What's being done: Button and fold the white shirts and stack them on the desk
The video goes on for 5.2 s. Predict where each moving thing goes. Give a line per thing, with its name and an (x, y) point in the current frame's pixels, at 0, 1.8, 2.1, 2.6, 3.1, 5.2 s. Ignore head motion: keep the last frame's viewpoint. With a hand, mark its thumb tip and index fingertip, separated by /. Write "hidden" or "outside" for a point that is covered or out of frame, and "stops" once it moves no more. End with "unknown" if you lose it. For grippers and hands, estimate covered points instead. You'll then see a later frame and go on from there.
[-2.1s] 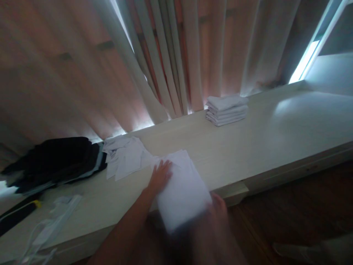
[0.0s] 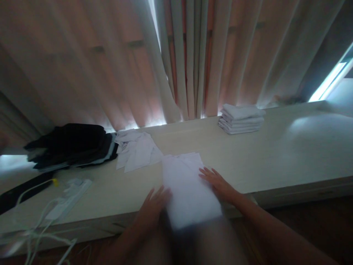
white folded shirt: (189, 190) (192, 193) (189, 185) (188, 184) (188, 185) (240, 208)
left hand: (158, 207)/(171, 195) (172, 202)/(173, 200) (172, 183)/(173, 188) (183, 184)/(184, 173) (182, 182)/(177, 171) (222, 223)/(216, 211)
right hand: (208, 186)/(199, 178) (211, 197)/(206, 198) (205, 175)/(202, 181) (193, 186)/(190, 174) (193, 184)/(195, 172) (252, 232)/(235, 217)

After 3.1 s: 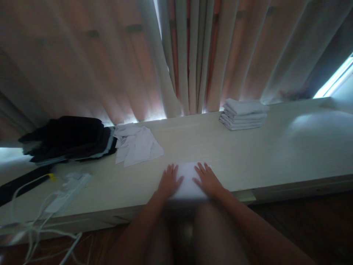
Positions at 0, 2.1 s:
white folded shirt: (188, 181) (243, 207)
left hand: (182, 178)/(177, 167) (223, 221)/(217, 208)
right hand: (193, 180)/(196, 168) (254, 231)/(236, 214)

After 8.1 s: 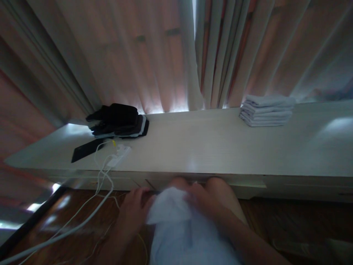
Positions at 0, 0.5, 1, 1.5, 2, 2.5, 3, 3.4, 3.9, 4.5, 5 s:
white button-up shirt: (182, 228) (183, 219) (184, 204) (186, 180) (213, 180) (207, 173) (192, 174) (192, 174) (193, 175) stops
right hand: (187, 197)/(184, 195) (194, 185)/(192, 186) (206, 181)/(199, 180) (230, 154)/(235, 162) (281, 137)/(260, 120) (250, 139)/(238, 127) (202, 145)/(199, 147) (199, 150)/(198, 150) (199, 154)/(201, 149) (196, 151)/(203, 148) (195, 151)/(197, 155)

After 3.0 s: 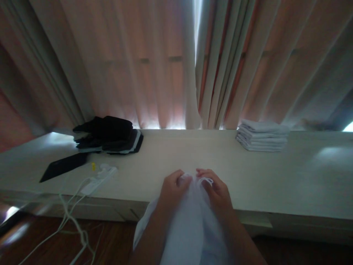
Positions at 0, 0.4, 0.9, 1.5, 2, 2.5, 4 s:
white button-up shirt: (189, 222) (187, 218) (189, 219) (188, 219) (188, 221) (189, 224) (191, 233)
left hand: (190, 177)/(185, 186) (190, 181)/(185, 183) (195, 179)/(190, 185) (190, 178)/(188, 186) (191, 177)/(189, 185) (191, 181)/(190, 187) (192, 187)/(191, 191)
right hand: (202, 181)/(198, 182) (196, 182)/(196, 182) (196, 186)/(198, 180) (194, 184)/(201, 180) (192, 183)/(194, 188) (194, 185)/(195, 190) (194, 191)/(197, 195)

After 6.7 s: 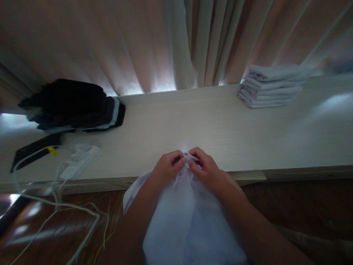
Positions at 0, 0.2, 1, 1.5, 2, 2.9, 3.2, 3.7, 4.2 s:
left hand: (186, 159)/(184, 166) (185, 158)/(183, 165) (186, 156)/(184, 163) (188, 159)/(188, 162) (189, 157)/(189, 162) (187, 159)/(184, 164) (184, 169)/(184, 170) (182, 171)/(178, 176) (180, 161)/(180, 164)
right hand: (189, 162)/(188, 162) (188, 161)/(186, 161) (188, 162)/(187, 160) (189, 160)/(193, 162) (191, 159)/(195, 162) (201, 146)/(188, 150) (186, 166)/(189, 166) (189, 168)/(192, 166) (204, 156)/(208, 158)

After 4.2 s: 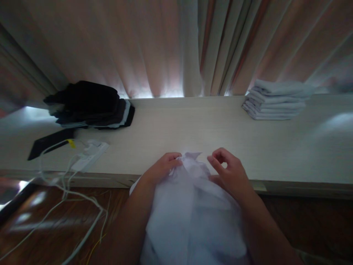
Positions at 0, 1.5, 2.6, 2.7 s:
white button-up shirt: (190, 212) (187, 214) (191, 225) (191, 226)
left hand: (184, 162)/(184, 166) (183, 181)/(182, 183) (190, 184)/(186, 178) (190, 183)/(186, 179)

